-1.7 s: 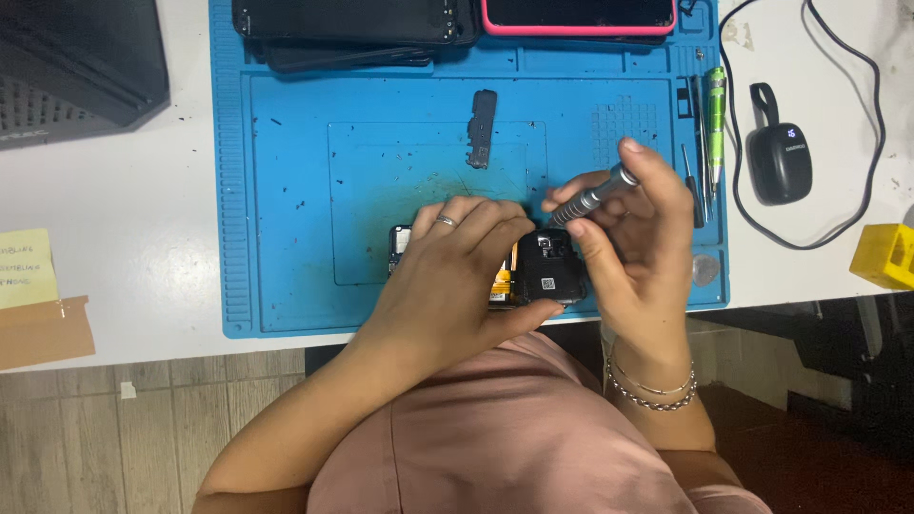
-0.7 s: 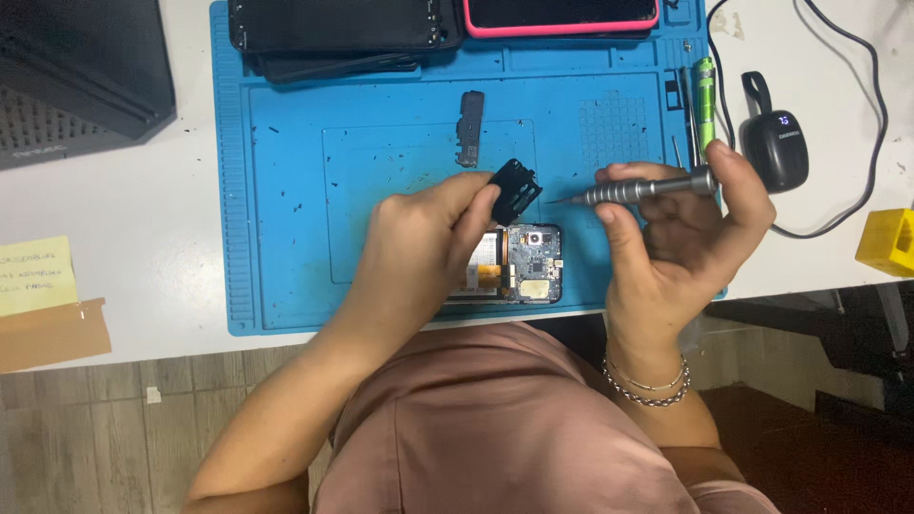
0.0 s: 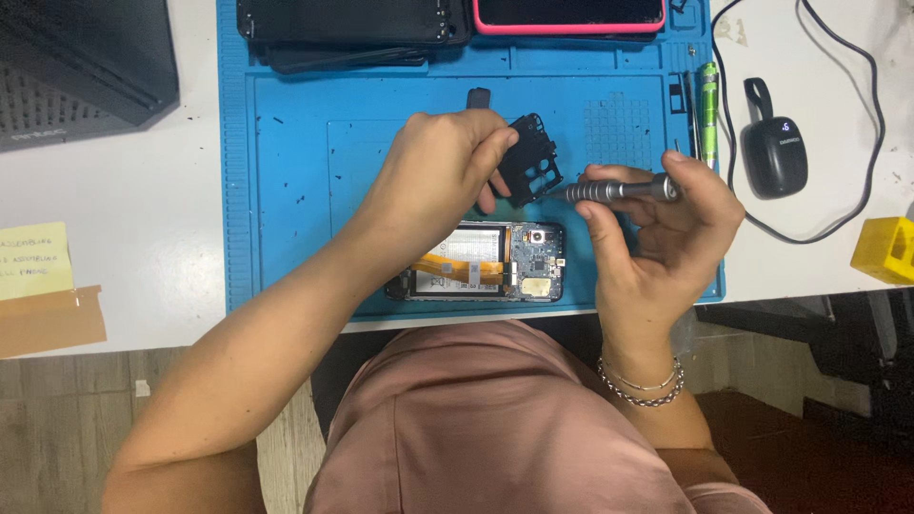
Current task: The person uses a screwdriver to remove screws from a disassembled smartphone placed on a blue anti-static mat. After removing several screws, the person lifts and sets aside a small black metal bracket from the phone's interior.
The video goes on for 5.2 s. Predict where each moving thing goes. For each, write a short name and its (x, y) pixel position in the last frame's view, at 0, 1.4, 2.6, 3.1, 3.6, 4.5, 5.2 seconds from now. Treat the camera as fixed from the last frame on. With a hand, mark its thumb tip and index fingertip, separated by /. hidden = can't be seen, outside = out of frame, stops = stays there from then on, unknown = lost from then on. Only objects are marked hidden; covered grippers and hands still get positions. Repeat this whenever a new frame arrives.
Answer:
right hand: (585, 196)/(673, 166) (581, 198)/(664, 169) (579, 197)/(658, 171) (580, 196)/(657, 176) (598, 189)/(687, 177) stops

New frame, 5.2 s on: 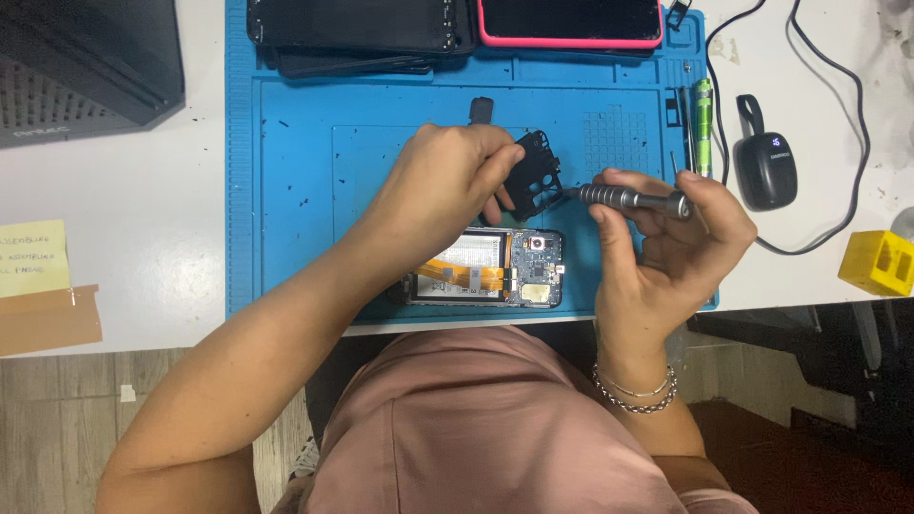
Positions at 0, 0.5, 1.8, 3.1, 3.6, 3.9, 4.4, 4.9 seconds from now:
black motherboard cover bracket: (528, 176) (526, 174) (534, 184) (546, 188) (548, 174) (546, 166) (464, 71) (301, 177)
silver precision screwdriver: (627, 198) (629, 198) (641, 197) (665, 212) (697, 222) (697, 219) (704, 213) (702, 211)
left hand: (520, 154)/(505, 189) (517, 151)/(504, 185) (523, 163)/(516, 190) (527, 159)/(528, 188) (519, 157)/(527, 167) (518, 151)/(527, 160) (439, 74)/(426, 60) (264, 199)/(276, 201)
right hand: (601, 199)/(686, 189) (602, 200)/(685, 190) (617, 192)/(704, 189) (640, 212)/(741, 222) (675, 216)/(780, 238) (676, 216)/(779, 234) (679, 214)/(787, 219) (681, 207)/(785, 216)

